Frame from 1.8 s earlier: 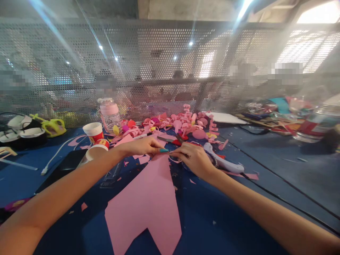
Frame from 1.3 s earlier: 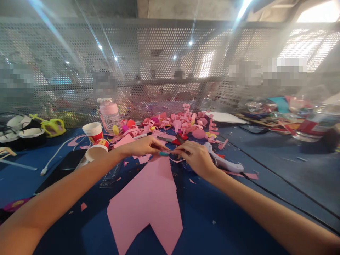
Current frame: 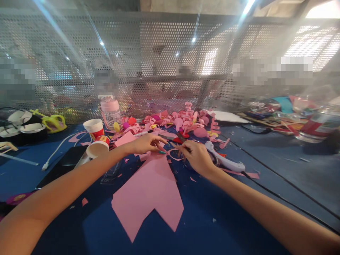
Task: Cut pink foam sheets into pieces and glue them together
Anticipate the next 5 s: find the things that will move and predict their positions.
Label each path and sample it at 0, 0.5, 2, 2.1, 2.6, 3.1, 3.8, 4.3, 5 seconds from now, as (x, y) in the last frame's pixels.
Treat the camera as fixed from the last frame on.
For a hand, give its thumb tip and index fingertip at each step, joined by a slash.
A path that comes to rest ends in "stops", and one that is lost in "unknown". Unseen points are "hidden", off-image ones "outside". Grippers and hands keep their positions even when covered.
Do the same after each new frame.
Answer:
large pink foam sheet: (150, 188) hidden (171, 147) (171, 145) (161, 154) (158, 156) (160, 157) (172, 144) (177, 165)
right hand: (177, 145)/(181, 154) (193, 133)/(191, 144) (193, 129)/(192, 135) (193, 128)/(193, 135) (182, 136)/(184, 143) (184, 135)/(186, 141) (185, 135)/(188, 140) (196, 126)/(197, 131) (184, 134)/(187, 141)

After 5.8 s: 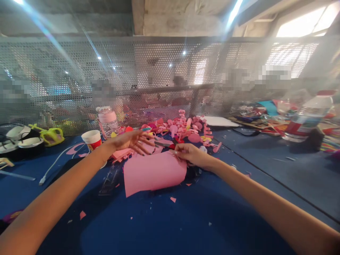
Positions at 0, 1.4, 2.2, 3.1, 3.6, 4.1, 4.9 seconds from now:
large pink foam sheet: (154, 172) (158, 202) (149, 229) (147, 225) stops
white hot glue gun: (204, 151) (204, 151) (204, 151) (204, 151) (204, 151) (223, 169) (201, 163)
left hand: (146, 132)/(155, 139) (155, 206)/(146, 171) (140, 204)/(152, 181) (158, 173)/(154, 176) (144, 163)/(146, 165) (143, 160)/(144, 163) (153, 174)/(153, 178)
right hand: (172, 151)/(178, 155) (168, 154)/(171, 162) (167, 157)/(170, 164) (165, 161)/(170, 168) (181, 157)/(187, 150) (184, 157)/(189, 154) (189, 154)/(192, 141)

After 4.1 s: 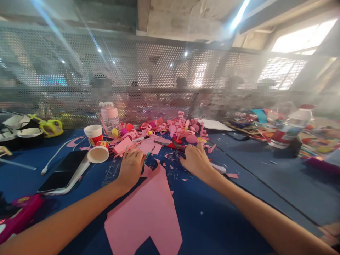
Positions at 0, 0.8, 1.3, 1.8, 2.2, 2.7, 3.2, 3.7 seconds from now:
large pink foam sheet: (146, 212) (146, 213) (152, 221) (151, 224) stops
white hot glue gun: (217, 167) (198, 161) (199, 158) (189, 146) (183, 155) (180, 159) stops
left hand: (145, 156)/(145, 158) (155, 169)/(154, 172) (157, 198)/(169, 185) (166, 196)/(170, 186) (164, 196)/(169, 188) (163, 201)/(169, 191) stops
right hand: (182, 156)/(187, 153) (187, 153)/(190, 142) (201, 169)/(202, 160) (192, 156)/(196, 148) (182, 163)/(184, 170) (180, 168)/(185, 174) stops

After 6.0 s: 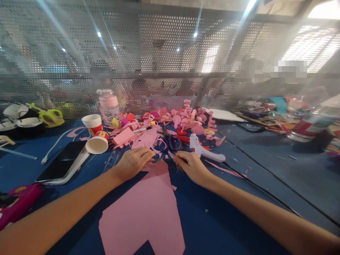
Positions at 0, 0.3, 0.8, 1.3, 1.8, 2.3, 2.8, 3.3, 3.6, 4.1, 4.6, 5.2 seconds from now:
large pink foam sheet: (145, 212) (145, 212) (148, 218) stops
left hand: (152, 159)/(153, 156) (145, 149)/(151, 145) (171, 189)/(156, 152) (173, 194)/(158, 165) (173, 190)/(160, 171) (172, 190)/(161, 169) (172, 190)/(160, 167) (170, 190)/(160, 159) (169, 191)/(160, 162) (171, 188)/(161, 162) stops
right hand: (174, 154)/(182, 166) (172, 155)/(179, 168) (173, 155)/(180, 166) (174, 156)/(181, 167) (175, 155)/(182, 165) (175, 155)/(181, 165) (175, 157)/(180, 160) (173, 172)/(165, 156) (173, 172)/(167, 158) (170, 157)/(167, 151) stops

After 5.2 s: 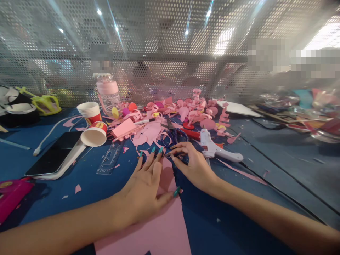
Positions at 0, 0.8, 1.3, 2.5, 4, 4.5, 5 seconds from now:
right hand: (175, 156)/(175, 150) (177, 156)/(177, 149) (176, 157)/(176, 151) (176, 157)/(178, 151) (177, 162)/(175, 163) (174, 165)/(170, 169) (173, 168)/(170, 172)

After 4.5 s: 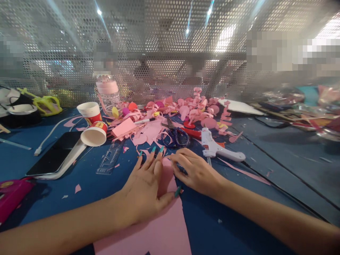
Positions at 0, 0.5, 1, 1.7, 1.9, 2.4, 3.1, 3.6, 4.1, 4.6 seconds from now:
right hand: (174, 165)/(170, 169) (173, 168)/(170, 172) (173, 172)/(166, 170) (178, 157)/(181, 155) (177, 158)/(180, 156) (177, 160)/(178, 159) (175, 164)/(169, 164) (179, 163)/(176, 164) stops

